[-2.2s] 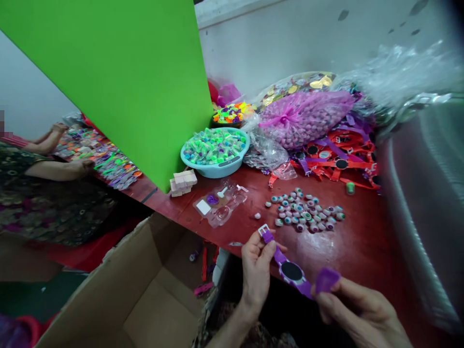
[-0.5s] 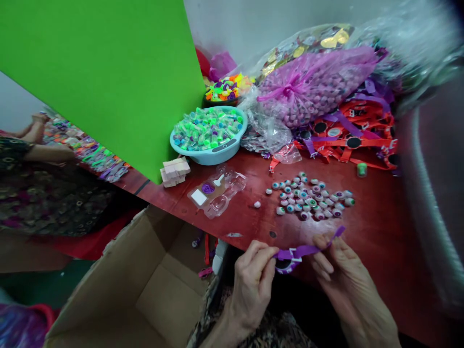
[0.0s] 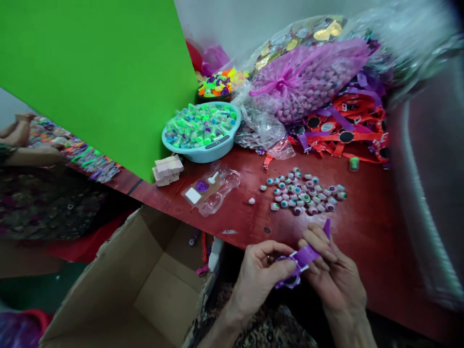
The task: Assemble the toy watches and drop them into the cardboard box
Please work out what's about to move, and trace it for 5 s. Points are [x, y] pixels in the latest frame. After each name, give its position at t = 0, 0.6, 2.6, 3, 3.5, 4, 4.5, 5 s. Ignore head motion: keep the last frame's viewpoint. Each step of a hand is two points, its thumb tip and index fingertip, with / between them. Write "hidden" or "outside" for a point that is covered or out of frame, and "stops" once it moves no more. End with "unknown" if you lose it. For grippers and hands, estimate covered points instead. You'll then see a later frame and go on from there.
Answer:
purple toy watch: hidden hidden [322, 143] [290, 222] [322, 265] [300, 278] [305, 270] [306, 274]
left hand: [303, 265]/[300, 258] [308, 261]/[293, 261] [193, 245]/[191, 240] [302, 225]/[306, 228] [308, 292]/[309, 287] [284, 250]/[268, 234] [286, 271]/[293, 239] [283, 269]/[295, 228]
right hand: [324, 238]/[328, 247] [328, 230]/[328, 242] [321, 147]/[324, 154] [302, 268]/[293, 254] [344, 238]/[318, 230] [302, 267]/[290, 245] [302, 273]/[292, 254] [307, 291]/[303, 248]

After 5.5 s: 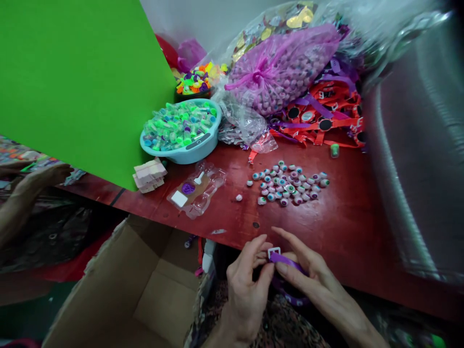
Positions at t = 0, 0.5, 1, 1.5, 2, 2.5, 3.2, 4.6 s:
purple toy watch: [289, 274] [283, 285] [280, 278] [276, 263] [286, 263] [292, 266] [291, 266] hidden
left hand: [268, 263]/[268, 237] [268, 264]/[277, 252] [271, 266]/[287, 261] [259, 255]/[263, 258] [294, 268]/[293, 257] [313, 300]/[292, 241] [300, 257]/[292, 259] [196, 247]/[203, 242]
right hand: [277, 258]/[272, 230] [277, 248]/[263, 232] [279, 246]/[268, 249] [292, 227]/[291, 230] [309, 216]/[318, 221] [316, 216]/[328, 217] [314, 207]/[316, 219] [339, 83]/[347, 92]

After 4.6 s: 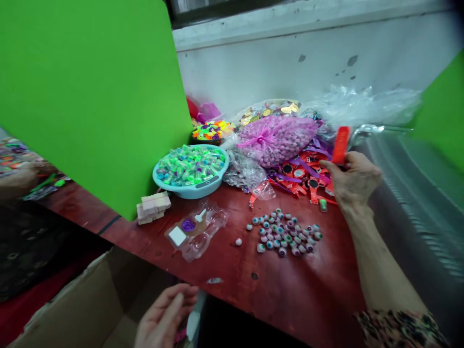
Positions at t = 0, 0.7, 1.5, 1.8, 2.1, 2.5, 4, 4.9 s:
red toy watch: [339, 155] [281, 307] [272, 324] [268, 317] [259, 312] [261, 303] [274, 291] [184, 294]
left hand: [200, 295]/[203, 290] [250, 278]/[252, 261] [260, 295]/[265, 278] [265, 300]/[271, 277] [258, 292]/[269, 278] [262, 306]/[273, 311] [281, 294]/[279, 290] [195, 292]/[183, 291]
right hand: [324, 162]/[330, 168] [299, 310]/[291, 276] [286, 325]/[294, 294] [274, 321]/[274, 288] [268, 310]/[263, 284] [262, 303]/[255, 276] [285, 248]/[291, 250] [295, 218]/[290, 217]

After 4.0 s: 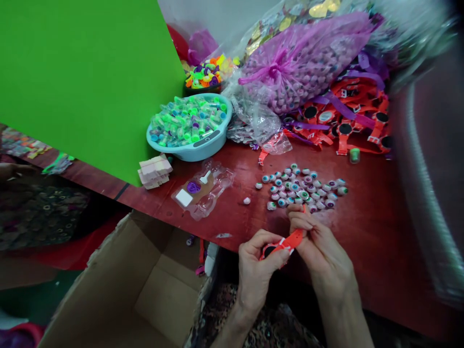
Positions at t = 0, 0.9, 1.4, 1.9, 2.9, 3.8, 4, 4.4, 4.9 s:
red toy watch: [281, 247] [190, 249] hidden hidden hidden hidden hidden hidden hidden
small green toy stamp: [355, 156] [355, 156] [350, 154] [329, 163] [287, 164] hidden hidden hidden hidden
left hand: [290, 250]/[288, 246] [199, 248]/[190, 246] unknown
right hand: [297, 206]/[306, 208] [314, 171]/[307, 170] [357, 144]/[361, 141] [329, 164]/[329, 157] [288, 168]/[285, 165] [312, 132]/[309, 135] [292, 143]/[296, 140] [294, 131]/[299, 127] [334, 131]/[330, 137]

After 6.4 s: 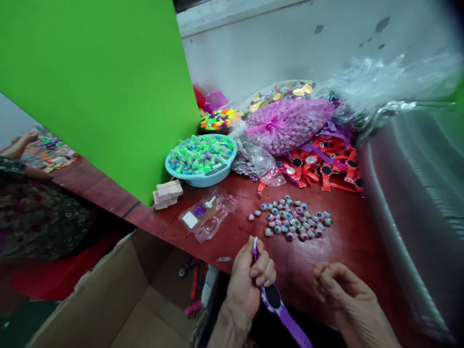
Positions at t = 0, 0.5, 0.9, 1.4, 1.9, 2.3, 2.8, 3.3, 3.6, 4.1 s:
purple toy watch: [272, 296] [275, 304] [277, 299] [277, 297] [278, 282] [290, 274] [297, 275] [298, 276] [301, 280] [301, 282]
left hand: [256, 238]/[261, 253] [265, 247]/[266, 252] [269, 249]/[274, 263] [274, 252]/[280, 262] [277, 261]/[280, 263] [283, 271]/[283, 268] [294, 274]/[292, 264] [298, 271]/[301, 277] [306, 275]/[303, 279] [307, 277]/[302, 282]

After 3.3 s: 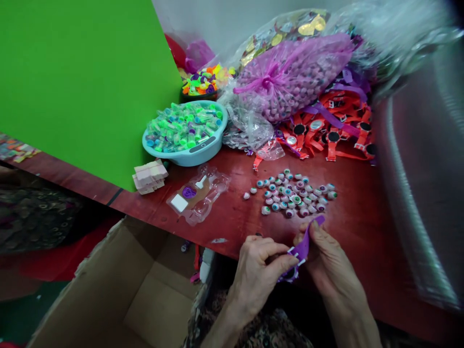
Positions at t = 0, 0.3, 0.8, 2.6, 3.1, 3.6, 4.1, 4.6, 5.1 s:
purple toy watch: [296, 259] [299, 265] [299, 269] hidden hidden hidden hidden hidden hidden
red toy watch: [334, 137] [334, 137] [334, 137] [305, 168] [273, 254] [250, 268] [251, 253] [250, 251] [255, 264]
left hand: [295, 254]/[299, 259] [305, 260]/[301, 263] [306, 263]/[300, 265] [182, 255]/[188, 252] [251, 246]/[256, 240] [240, 232]/[234, 221] [255, 248]/[255, 233] [251, 243]/[256, 238] [256, 265]/[258, 252]
right hand: [311, 225]/[304, 228] [310, 224]/[302, 229] [318, 223]/[307, 230] [308, 176]/[315, 177] [260, 252]/[270, 239] [285, 266]/[293, 226] [263, 257]/[259, 236] [261, 256]/[257, 231] [269, 262]/[260, 227]

